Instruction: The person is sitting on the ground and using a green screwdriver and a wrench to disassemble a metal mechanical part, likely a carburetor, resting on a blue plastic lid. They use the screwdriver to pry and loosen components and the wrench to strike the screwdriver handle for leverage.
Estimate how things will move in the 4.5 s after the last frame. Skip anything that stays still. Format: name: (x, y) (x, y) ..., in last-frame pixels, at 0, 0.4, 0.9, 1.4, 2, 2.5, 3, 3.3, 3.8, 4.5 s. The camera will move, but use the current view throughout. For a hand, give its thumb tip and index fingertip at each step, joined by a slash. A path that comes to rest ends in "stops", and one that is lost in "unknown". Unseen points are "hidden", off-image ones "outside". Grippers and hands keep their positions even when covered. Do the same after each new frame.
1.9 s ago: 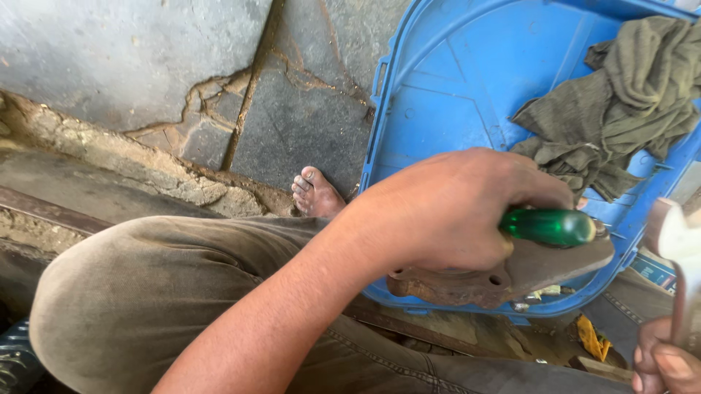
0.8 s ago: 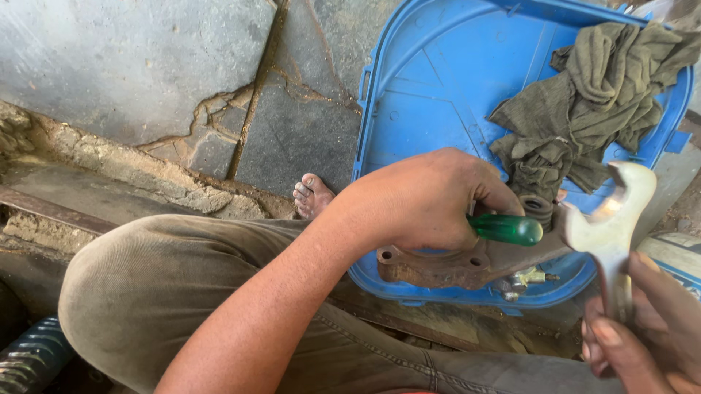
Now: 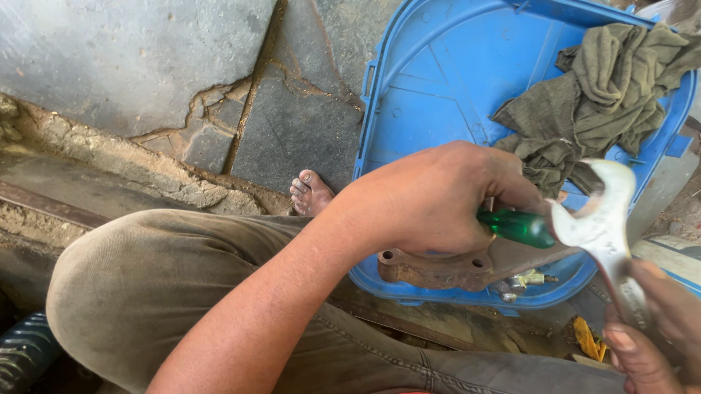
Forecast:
green-handled screwdriver: (509, 225) (511, 232) (494, 230) (490, 224) (501, 214) (501, 209) (505, 194) (511, 209) (509, 219) (495, 209)
silver open-end wrench: (629, 298) (650, 304) (592, 289) (591, 290) (634, 282) (618, 271) (607, 277) (643, 288) (678, 291) (600, 280)
left hand: (487, 245)/(538, 219) (491, 251)/(534, 232) (488, 245)/(537, 217) (480, 247)/(536, 212) (477, 233)/(535, 203) (476, 228)/(528, 193) (481, 216)/(533, 173) (480, 227)/(534, 200) (478, 235)/(534, 213) (476, 224)/(532, 193)
right hand: (606, 315)/(632, 265) (617, 313)/(636, 269) (592, 319)/(607, 274) (578, 309)/(594, 259) (602, 313)/(617, 263) (607, 304)/(628, 251) (605, 310)/(628, 256) (632, 306)/(655, 264) (640, 315)/(665, 280) (590, 322)/(617, 286)

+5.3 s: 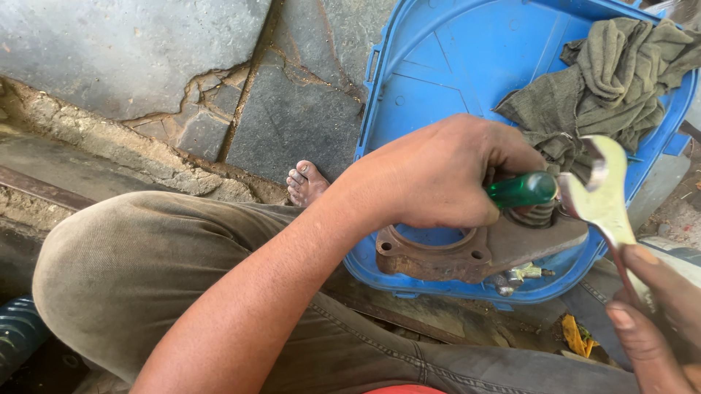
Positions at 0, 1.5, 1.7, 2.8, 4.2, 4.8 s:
green-handled screwdriver: (510, 193) (492, 192) (498, 187) (498, 182) (481, 196) (484, 195)
silver open-end wrench: (635, 279) (577, 253) (653, 246) (632, 232) (572, 262) (600, 226)
left hand: (486, 216)/(535, 187) (463, 208)/(517, 171) (470, 208)/(520, 165) (477, 209)/(510, 165) (470, 213)/(492, 186) (469, 217)/(483, 199)
right hand: (614, 301)/(639, 259) (586, 293)/(605, 244) (621, 278)/(646, 234) (586, 286)/(590, 251) (543, 306)/(543, 252) (548, 313)/(547, 251)

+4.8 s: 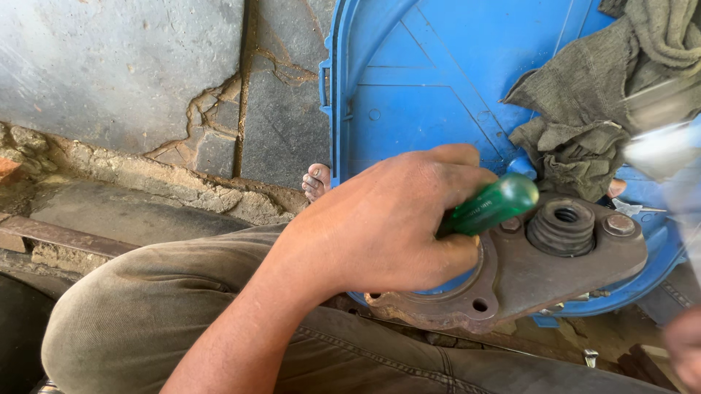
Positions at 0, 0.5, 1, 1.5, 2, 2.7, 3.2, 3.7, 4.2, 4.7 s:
green-handled screwdriver: (482, 211) (462, 181) (477, 175) (454, 190) (462, 255) (410, 184) (460, 99) (483, 91) (522, 78) (576, 106)
silver open-end wrench: (688, 213) (640, 231) (631, 227) outside (650, 225) outside outside outside outside outside
metal flange and cylinder assembly: (517, 268) (517, 268) (517, 268) (517, 268) (607, 266) (563, 297) (525, 287) (481, 358) outside outside
left hand: (460, 243)/(484, 213) (454, 215)/(445, 202) (477, 216)/(480, 190) (508, 239)/(472, 179) (492, 290)/(501, 223) (470, 204)/(422, 202) (486, 132)/(435, 128) unknown
right hand: (610, 330)/(608, 248) (641, 306)/(665, 224) (629, 295)/(652, 196) outside (558, 266)/(586, 199) (644, 284)/(630, 250) (666, 278)/(697, 230) outside outside outside

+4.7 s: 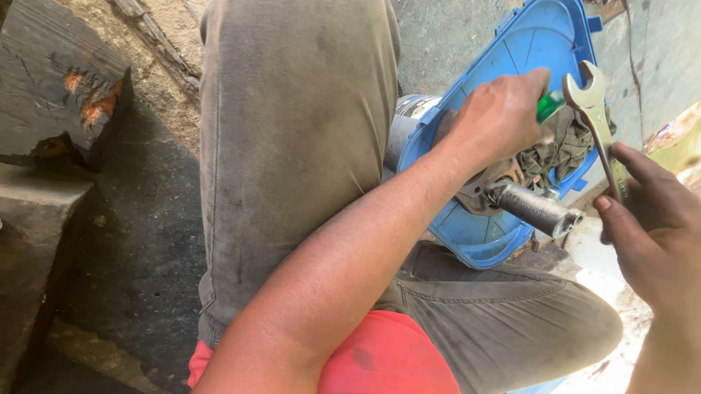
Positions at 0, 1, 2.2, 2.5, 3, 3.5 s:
green-handled screwdriver: (545, 107) (552, 124) (565, 107) (569, 119) (571, 120) (573, 127)
silver open-end wrench: (613, 170) (653, 161) (685, 144) (677, 144) (694, 146) (697, 150)
left hand: (545, 126)/(537, 95) (543, 158)/(560, 119) (561, 140)/(577, 100) (547, 142)/(576, 122) (551, 144)/(566, 149) (555, 154)/(563, 151)
right hand: (601, 202)/(619, 148) (651, 191)/(659, 138) (671, 176)/(690, 117) (657, 184)/(669, 132) (673, 190)/(683, 139) (678, 191)/(699, 138)

